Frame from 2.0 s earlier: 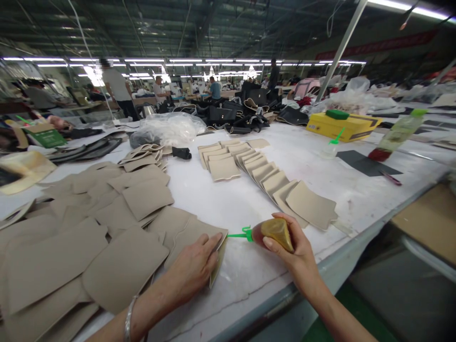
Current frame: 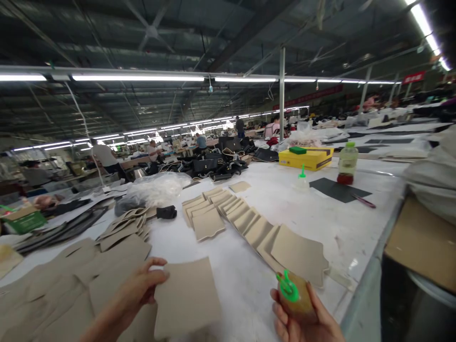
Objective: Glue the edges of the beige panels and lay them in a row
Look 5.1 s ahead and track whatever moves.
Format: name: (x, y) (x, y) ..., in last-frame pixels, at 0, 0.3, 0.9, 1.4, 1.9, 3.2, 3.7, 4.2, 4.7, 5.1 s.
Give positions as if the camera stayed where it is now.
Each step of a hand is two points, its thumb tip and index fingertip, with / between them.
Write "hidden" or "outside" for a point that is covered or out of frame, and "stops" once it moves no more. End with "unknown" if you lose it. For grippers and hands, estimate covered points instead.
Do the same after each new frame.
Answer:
amber glue bottle with green nozzle: (296, 296) (296, 296) (295, 296) (295, 296) (297, 299) (281, 310) (256, 320) (245, 328) (249, 330) outside
beige panel: (187, 296) (196, 268) (209, 227) stops
beige panel: (142, 323) (142, 323) (141, 323) (139, 323) (152, 318) outside outside outside outside outside

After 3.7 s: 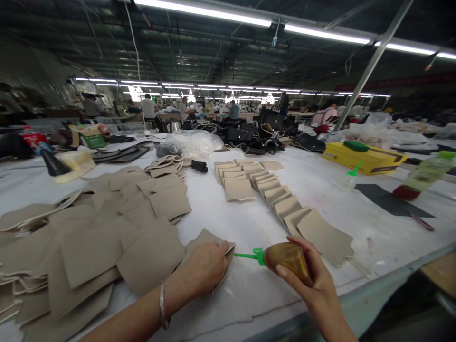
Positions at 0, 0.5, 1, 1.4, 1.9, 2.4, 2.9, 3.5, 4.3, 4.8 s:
amber glue bottle with green nozzle: (285, 259) (275, 260) (276, 262) (276, 271) (277, 279) (277, 286) (279, 277) (283, 262) (284, 268) (281, 273)
left hand: (222, 255)/(226, 254) (221, 260)/(228, 260) (224, 264)/(231, 258) stops
right hand: (279, 263)/(289, 240) (266, 262)/(276, 239) (268, 262)/(275, 242) (270, 270)/(275, 248) (270, 285)/(276, 259) (273, 292)/(277, 264) (273, 281)/(280, 258) (277, 265)/(285, 245) (279, 269)/(285, 249) (277, 275)/(283, 255)

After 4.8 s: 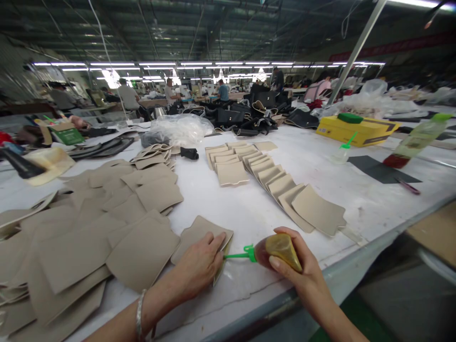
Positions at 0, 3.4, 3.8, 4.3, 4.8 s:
amber glue bottle with green nozzle: (276, 252) (356, 265) (319, 250) (299, 240) (259, 229)
beige panel: (202, 241) (240, 183) stops
beige panel: (142, 251) (200, 245) (195, 236) (195, 234) (193, 238)
left hand: (221, 250)/(228, 239) (182, 253)/(188, 244) (216, 250)/(214, 237) (206, 240)/(216, 236) (204, 243)/(219, 240)
right hand: (271, 255)/(277, 234) (366, 261)/(334, 244) (326, 249)/(314, 230) (295, 238)/(300, 217) (251, 232)/(260, 212)

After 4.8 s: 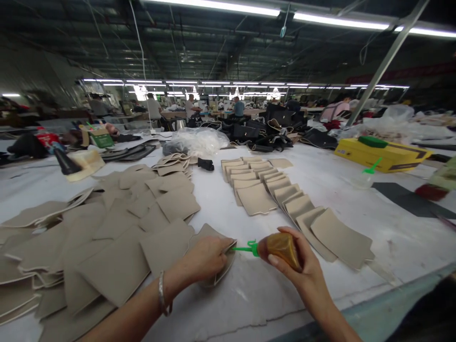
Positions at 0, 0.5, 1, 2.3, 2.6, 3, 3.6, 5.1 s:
amber glue bottle with green nozzle: (279, 250) (280, 256) (282, 252) (275, 283) (276, 280) (282, 257) (284, 250) hidden
left hand: (220, 257)/(234, 255) (221, 258)/(238, 250) (223, 258)/(239, 251) (228, 260)/(237, 250) stops
right hand: (271, 252)/(280, 232) (273, 258)/(281, 237) (273, 254)/(282, 235) (270, 283)/(274, 256) (271, 282)/(275, 256) (274, 259)/(282, 240) (276, 252)/(286, 234) unknown

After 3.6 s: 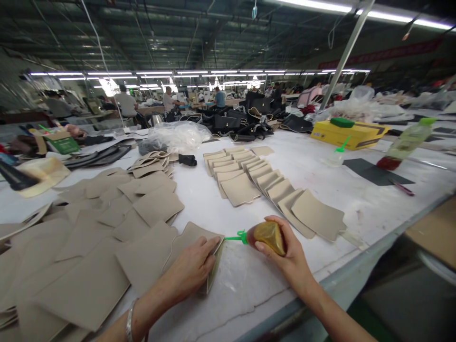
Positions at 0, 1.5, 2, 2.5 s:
amber glue bottle with green nozzle: (266, 237) hidden hidden (311, 250)
beige panel: (195, 249) hidden (248, 197) (248, 197)

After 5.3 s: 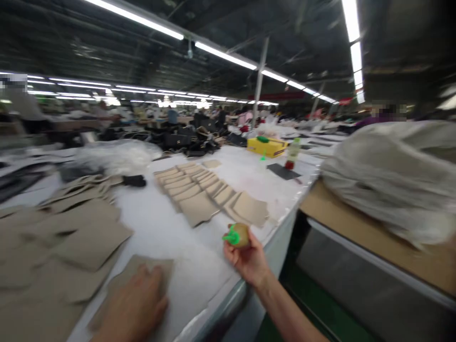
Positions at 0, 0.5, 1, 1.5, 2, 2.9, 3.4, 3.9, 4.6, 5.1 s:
amber glue bottle with green nozzle: (239, 236) (238, 238) (211, 243) (194, 249) (195, 250) (196, 254) (195, 271) (198, 266) (201, 261) (202, 248)
beige panel: hidden (133, 288) (143, 290) (143, 290) (140, 291) (139, 292) stops
right hand: (244, 231)/(231, 230) (243, 228)/(230, 228) (206, 248)/(213, 226) (185, 260)/(190, 233) (187, 258)/(193, 234) (189, 264)/(195, 240) (188, 280)/(192, 250) (192, 280)/(196, 250) (195, 270)/(199, 243) (197, 254)/(203, 235)

